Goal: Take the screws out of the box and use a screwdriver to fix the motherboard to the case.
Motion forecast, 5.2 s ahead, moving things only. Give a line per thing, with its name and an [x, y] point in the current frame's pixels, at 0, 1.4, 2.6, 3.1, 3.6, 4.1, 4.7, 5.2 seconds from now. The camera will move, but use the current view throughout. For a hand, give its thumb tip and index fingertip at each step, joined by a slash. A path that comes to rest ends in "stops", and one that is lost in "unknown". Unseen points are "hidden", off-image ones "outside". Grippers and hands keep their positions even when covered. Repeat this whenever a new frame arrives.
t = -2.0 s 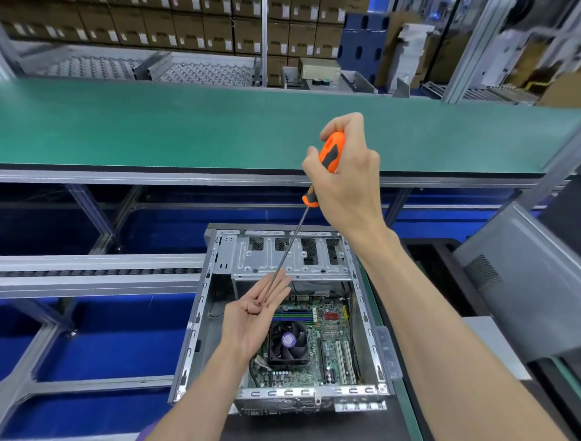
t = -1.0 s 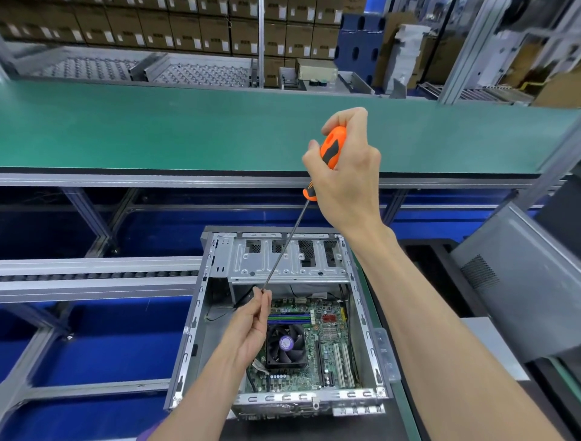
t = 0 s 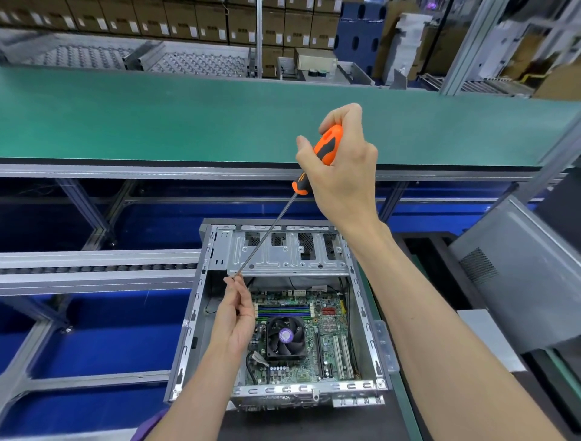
orange and black screwdriver: [300, 189] [256, 257] [253, 263] [250, 263] [250, 267] [248, 268] [250, 267] [259, 258]
left hand: [230, 281]/[238, 272] [234, 322]/[249, 318] [237, 321]/[249, 318] [238, 321]/[249, 315] [246, 313]/[248, 307] [244, 311]/[249, 304] [242, 320]/[251, 314] [239, 324]/[249, 320]
right hand: [302, 134]/[327, 131] [253, 231]/[255, 214] [248, 235]/[254, 225] [241, 230]/[249, 224] [244, 235]/[248, 225] [244, 244]/[242, 232] [249, 242]/[244, 228] [265, 235]/[261, 226]

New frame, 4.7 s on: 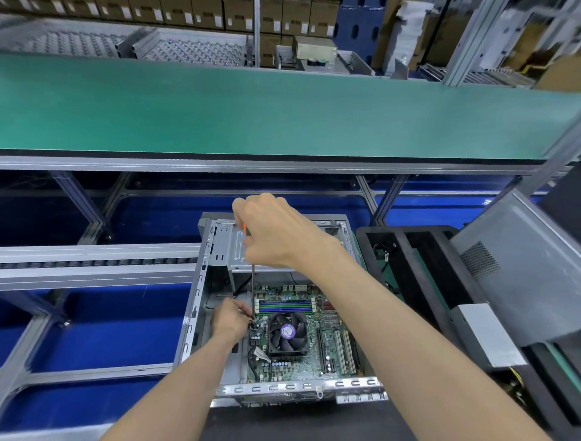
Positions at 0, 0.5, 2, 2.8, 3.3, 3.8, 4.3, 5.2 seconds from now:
orange and black screwdriver: [252, 264] [262, 254] [291, 224] [306, 210] [306, 212] [306, 214] [304, 215] [266, 260]
small silver screw: hidden hidden [240, 285] [236, 275] [233, 275] [234, 276] [247, 292] hidden
left hand: [243, 316]/[253, 310] [240, 319]/[250, 315] [237, 290]/[246, 287] [233, 282]/[240, 276] [229, 279]/[239, 275] [230, 279]/[239, 277] [226, 289]/[242, 293] [242, 318]/[248, 316]
right hand: [252, 238]/[246, 223] [268, 230]/[263, 221] [294, 201]/[298, 195] [317, 181]/[323, 179] [317, 183]/[323, 181] [318, 190]/[322, 185] [312, 189]/[315, 181] [272, 238]/[267, 227]

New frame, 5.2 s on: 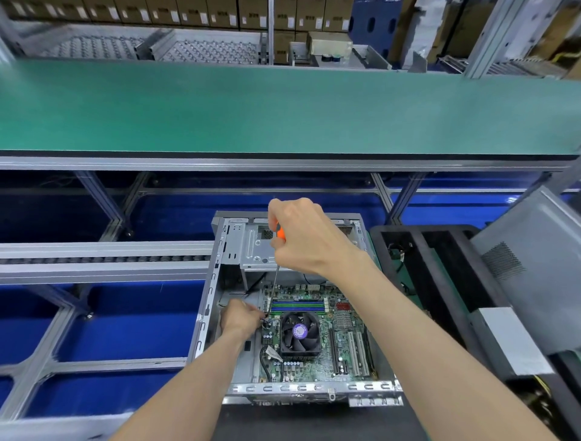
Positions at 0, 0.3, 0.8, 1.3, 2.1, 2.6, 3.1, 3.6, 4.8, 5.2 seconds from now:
orange and black screwdriver: [278, 260] [275, 260] [293, 236] [316, 224] [311, 219] [306, 219] [297, 223] [298, 233] [265, 261] [269, 258]
small silver screw: hidden hidden hidden [267, 291] [249, 281] [241, 277] [234, 277] hidden hidden hidden
left hand: [255, 316]/[260, 314] [251, 320]/[259, 313] [235, 310]/[241, 295] [264, 295]/[268, 296] [247, 282]/[250, 279] [236, 281]/[239, 279] [233, 279]/[236, 272] [239, 310]/[240, 306] [251, 314]/[262, 311] [254, 312]/[262, 307]
right hand: [283, 237]/[279, 226] [279, 236]/[276, 226] [298, 213]/[300, 205] [322, 197]/[325, 190] [318, 191]/[328, 184] [320, 197]/[324, 185] [304, 204]/[313, 193] [304, 207]/[308, 199] [262, 239]/[259, 228] [255, 232]/[270, 222]

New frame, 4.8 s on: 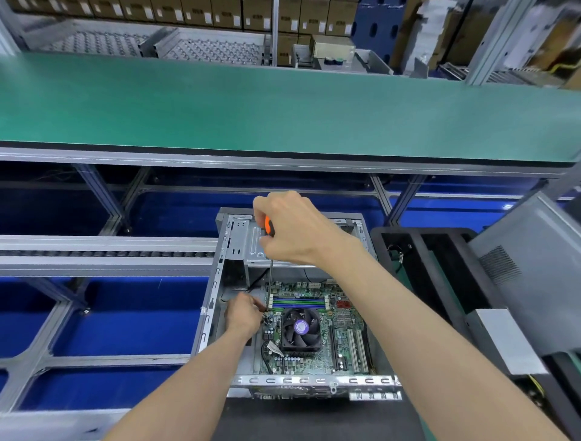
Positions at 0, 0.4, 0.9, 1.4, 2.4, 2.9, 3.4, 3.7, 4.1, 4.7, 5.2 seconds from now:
left hand: [253, 310]/[264, 307] [256, 308]/[264, 303] [255, 300]/[258, 293] [257, 301]/[261, 293] [254, 307]/[262, 297] [249, 312]/[264, 308] stops
right hand: [269, 234]/[267, 223] [263, 226]/[278, 217] [279, 232]/[277, 224] [268, 233]/[267, 220] [267, 237]/[263, 219] [273, 241]/[263, 216] [267, 225]/[278, 214] [266, 227]/[276, 217] [273, 238]/[269, 217] [271, 228]/[277, 212] [276, 232]/[276, 216]

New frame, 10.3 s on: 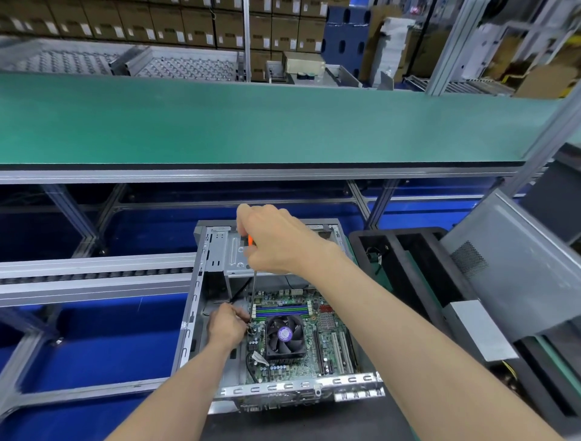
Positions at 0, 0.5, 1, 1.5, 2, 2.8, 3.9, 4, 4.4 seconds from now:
orange and black screwdriver: [254, 267] [258, 265] [256, 266] [272, 257] [338, 217] [350, 215] [342, 212] stops
left hand: [236, 323]/[245, 317] [235, 324]/[248, 318] [235, 322]/[249, 317] [241, 288]/[245, 295] [261, 300]/[270, 280] [268, 291]/[286, 293] [265, 287]/[271, 285] stops
right hand: [249, 245]/[246, 229] [238, 233]/[255, 218] [256, 247]/[249, 224] [270, 231]/[272, 220] [344, 182]/[356, 168] [357, 179]/[370, 166] [349, 176]/[364, 162] stops

